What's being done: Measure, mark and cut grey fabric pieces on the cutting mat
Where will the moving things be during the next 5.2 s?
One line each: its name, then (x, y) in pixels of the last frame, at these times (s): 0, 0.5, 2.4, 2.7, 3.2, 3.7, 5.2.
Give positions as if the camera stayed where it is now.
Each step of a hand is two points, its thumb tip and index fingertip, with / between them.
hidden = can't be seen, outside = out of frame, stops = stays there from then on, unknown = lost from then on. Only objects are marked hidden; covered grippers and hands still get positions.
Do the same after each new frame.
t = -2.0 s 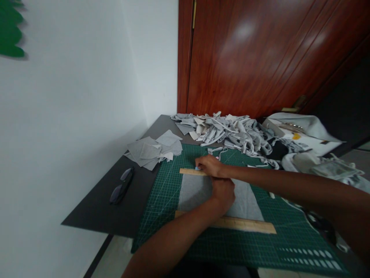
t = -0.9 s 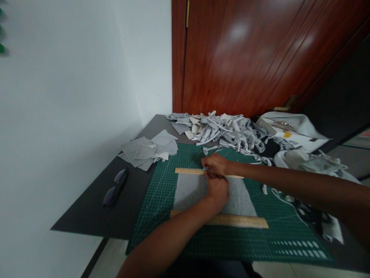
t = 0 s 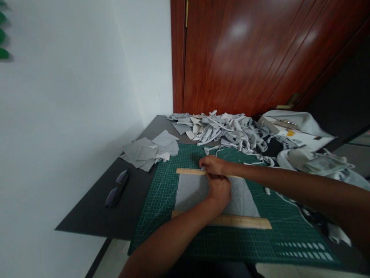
short wooden ruler: (209, 174) (209, 174) (208, 172) (208, 172) (206, 165) stops
long wooden ruler: (221, 220) (221, 220) (221, 220) (221, 220) (221, 220) (221, 220) (255, 166)
light blue tailor's chalk: (203, 168) (194, 168) (244, 170) (240, 163) (243, 162) stops
left hand: (227, 186)/(223, 177) (227, 185)/(223, 179) (227, 183)/(221, 177) (228, 183)/(221, 176) (228, 179)/(217, 166) (226, 175)/(220, 169) (233, 194)/(234, 184)
right hand: (206, 168)/(201, 170) (196, 168)/(192, 169) (247, 169)/(242, 173) (241, 162)/(238, 162) (245, 161)/(242, 160) (234, 186)/(234, 182) (257, 166)/(254, 163)

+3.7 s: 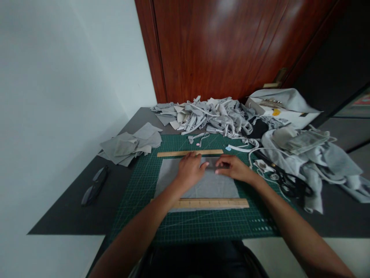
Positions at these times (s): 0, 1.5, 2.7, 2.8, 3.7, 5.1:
grey rectangular fabric piece: (195, 179) (195, 179) (185, 180) (185, 180) (175, 194) (178, 195)
long wooden ruler: (199, 203) (238, 150) (244, 157) stops
black tailor's scissors: (282, 175) (282, 175) (288, 184) (308, 198) outside outside
left hand: (206, 162)/(201, 157) (213, 181)/(215, 171) (217, 204)/(219, 174) (221, 209)/(220, 175) (216, 225)/(208, 184) (221, 226)/(220, 231)
right hand: (213, 173)/(215, 169) (239, 150)/(237, 148) (304, 190)/(304, 189) (330, 207)/(318, 204) outside/(242, 275) outside

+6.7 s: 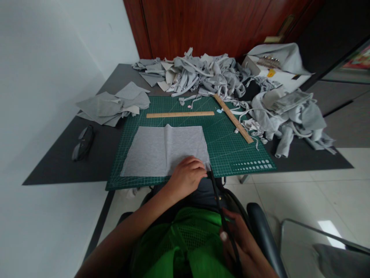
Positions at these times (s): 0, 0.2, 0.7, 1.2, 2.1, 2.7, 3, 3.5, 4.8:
black tailor's scissors: (221, 212) (221, 211) (222, 211) (222, 211) (219, 198) stops
left hand: (207, 174)/(207, 177) (207, 174)/(207, 177) (207, 174)/(207, 177) (208, 175)/(206, 177) (205, 171)/(204, 173) (201, 165)/(203, 167) (196, 162)/(199, 157) (193, 161)/(192, 148) (194, 161)/(189, 147)
right hand: (224, 228)/(216, 212) (222, 228)/(216, 212) (221, 229)/(217, 212) (223, 228)/(218, 214) (219, 210)/(218, 201) (215, 206)/(216, 197) (215, 208)/(216, 197) (216, 209)/(217, 199) (217, 212)/(217, 201)

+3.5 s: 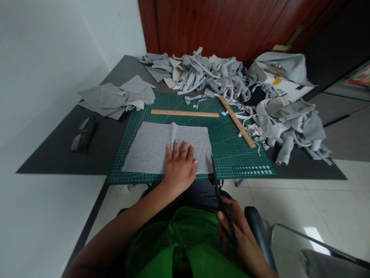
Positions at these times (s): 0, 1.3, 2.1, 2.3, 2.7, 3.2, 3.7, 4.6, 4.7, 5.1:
grey rectangular fabric piece: (170, 147) (170, 147) (171, 148) (171, 148) (176, 156) stops
black tailor's scissors: (220, 198) (219, 198) (220, 198) (221, 197) (227, 195) (227, 191) stops
right hand: (218, 210)/(218, 200) (218, 213)/(217, 203) (222, 211)/(219, 203) (225, 208)/(220, 200) (231, 209)/(225, 200) (232, 202)/(227, 196) (229, 202)/(225, 196) stops

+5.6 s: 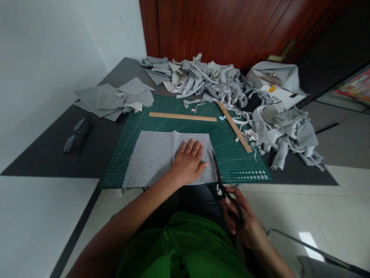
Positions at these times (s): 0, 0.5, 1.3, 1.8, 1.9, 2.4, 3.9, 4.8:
grey rectangular fabric piece: (172, 158) (172, 157) (172, 159) (172, 160) (172, 165) (171, 164) hidden (172, 164)
right hand: (225, 198)/(224, 192) (222, 195)/(221, 190) (222, 196)/(221, 191) (228, 200)/(224, 194) (232, 206)/(226, 199) (229, 207)/(224, 202) (222, 203)/(220, 196) (224, 202)/(222, 196)

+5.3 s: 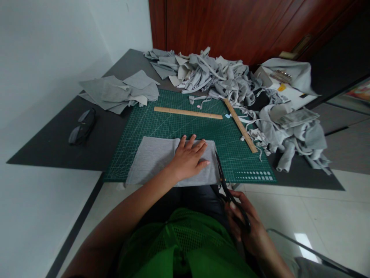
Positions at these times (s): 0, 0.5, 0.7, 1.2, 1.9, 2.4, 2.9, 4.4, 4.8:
black tailor's scissors: (225, 188) (224, 188) (224, 189) (224, 190) (222, 180) (222, 180) (221, 180) (221, 174) (221, 174)
right hand: (230, 201)/(227, 195) (227, 202)/(224, 194) (227, 202)/(224, 194) (228, 202)/(225, 196) (225, 192)/(225, 187) (223, 191)/(222, 187) (222, 191)/(221, 185) (223, 180)/(223, 179) (225, 181)/(224, 180)

